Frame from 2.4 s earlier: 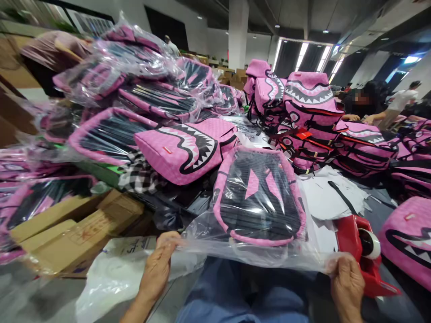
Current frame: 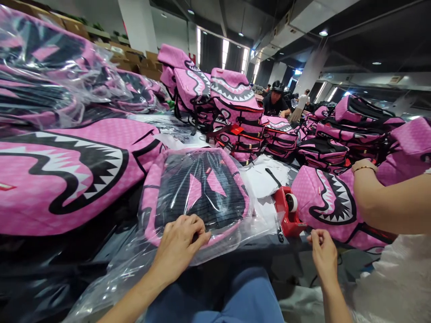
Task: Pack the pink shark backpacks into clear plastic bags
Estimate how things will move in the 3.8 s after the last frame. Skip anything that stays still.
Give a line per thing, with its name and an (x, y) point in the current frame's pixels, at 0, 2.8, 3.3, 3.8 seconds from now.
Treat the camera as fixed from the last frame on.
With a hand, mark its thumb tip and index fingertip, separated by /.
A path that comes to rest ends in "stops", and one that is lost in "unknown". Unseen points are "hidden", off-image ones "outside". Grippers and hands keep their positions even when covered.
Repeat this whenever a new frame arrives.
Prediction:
pink shark backpack: (197, 193) (208, 193) stops
clear plastic bag: (197, 217) (209, 223) stops
left hand: (209, 232)/(202, 241) (162, 249)/(164, 250) (160, 240)/(160, 248) (163, 238)/(163, 246)

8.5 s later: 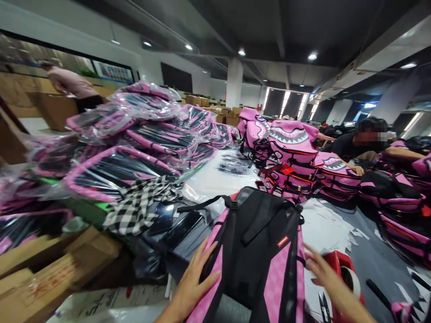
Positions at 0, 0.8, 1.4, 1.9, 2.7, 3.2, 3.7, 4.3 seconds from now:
pink shark backpack: (255, 260) (259, 239) (251, 233) (255, 226) (247, 226) (256, 225) (258, 218) (250, 229)
left hand: (212, 266)/(214, 245) (256, 199)/(252, 190) (231, 197)/(229, 193) (227, 225)/(237, 209) (228, 205)/(228, 196) (234, 216)/(237, 206) (233, 216)/(235, 208) (234, 191)/(229, 185)
right hand: (304, 256)/(300, 244) (283, 217)/(278, 209) (235, 190)/(230, 191) (229, 190)/(231, 190) (236, 192)/(227, 189) (227, 186)/(231, 189) (188, 206)/(178, 206) (248, 182)/(242, 182)

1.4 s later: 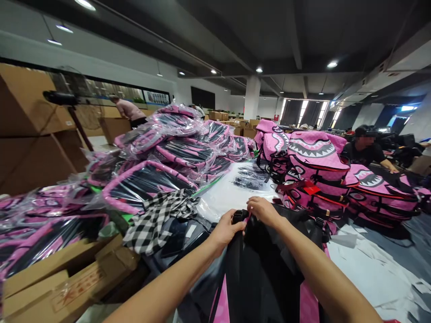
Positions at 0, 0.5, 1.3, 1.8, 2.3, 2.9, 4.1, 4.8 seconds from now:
pink shark backpack: (269, 274) (275, 262) (264, 260) (275, 261) (278, 252) (268, 268) (286, 260) (275, 256)
left hand: (246, 224)/(244, 218) (241, 256)/(253, 237) (243, 232)/(243, 220) (249, 246)/(252, 233) (247, 245)/(250, 234) (249, 215)/(244, 207) (273, 202)/(274, 204) (261, 186)/(265, 197)
right hand: (250, 211)/(246, 212) (244, 211)/(246, 212) (251, 214)/(242, 210) (242, 207)/(246, 210) (199, 231)/(189, 231) (265, 204)/(259, 203) (320, 220)/(323, 224) (262, 221)/(258, 223)

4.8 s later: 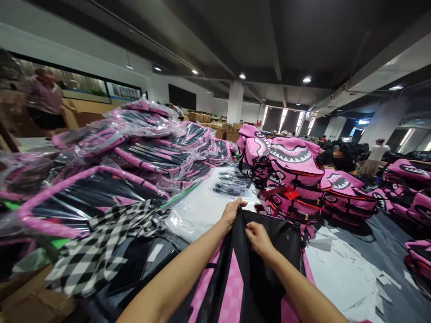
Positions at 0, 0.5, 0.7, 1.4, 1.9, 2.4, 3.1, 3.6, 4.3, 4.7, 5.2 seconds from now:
pink shark backpack: (256, 271) (262, 277) (262, 272) (260, 272) (254, 272) (258, 282) (259, 300) (259, 290) (261, 312) (259, 309) (259, 322)
left hand: (241, 193)/(246, 204) (253, 205)/(250, 209) (264, 211)/(263, 209) unknown
right hand: (242, 231)/(238, 235) (290, 226)/(294, 225) (292, 216)/(295, 217) (301, 212)/(299, 215) (273, 221)/(274, 215) (277, 236)/(278, 228) (269, 236)/(271, 232) (287, 238)/(288, 228) (249, 291)/(244, 268) (255, 277)/(237, 258) (254, 260)/(239, 244)

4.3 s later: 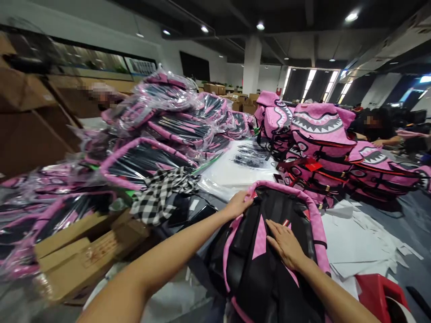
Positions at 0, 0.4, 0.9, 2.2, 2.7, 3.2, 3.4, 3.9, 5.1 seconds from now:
pink shark backpack: (276, 253) (275, 251) (275, 258) (273, 257) (271, 252) (268, 246) (268, 242) (266, 248) (270, 241)
left hand: (252, 199)/(252, 196) (233, 229)/(231, 230) (249, 254)/(245, 261) (244, 260)/(240, 263) (270, 291)/(265, 277) (264, 235)/(270, 236) (271, 246)/(275, 238) (265, 281)/(276, 259) (282, 249)/(276, 218)
right hand: (267, 239)/(262, 222) (272, 230)/(257, 215) (271, 218)/(258, 204) (271, 221)/(268, 203) (275, 226)/(265, 212) (255, 273)/(255, 275) (259, 268)/(257, 272) (257, 303)/(259, 298) (281, 196)/(282, 199)

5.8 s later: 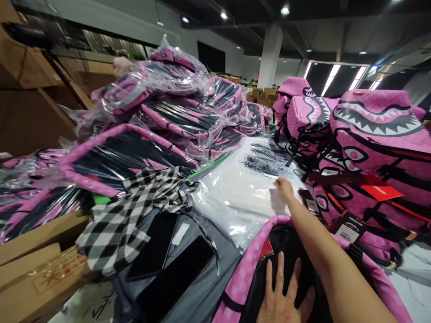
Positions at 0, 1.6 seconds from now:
pink shark backpack: (300, 283) outside
clear plastic bag with printed text: (246, 184) outside
left hand: (301, 302)/(306, 272) outside
right hand: (273, 182)/(276, 184) outside

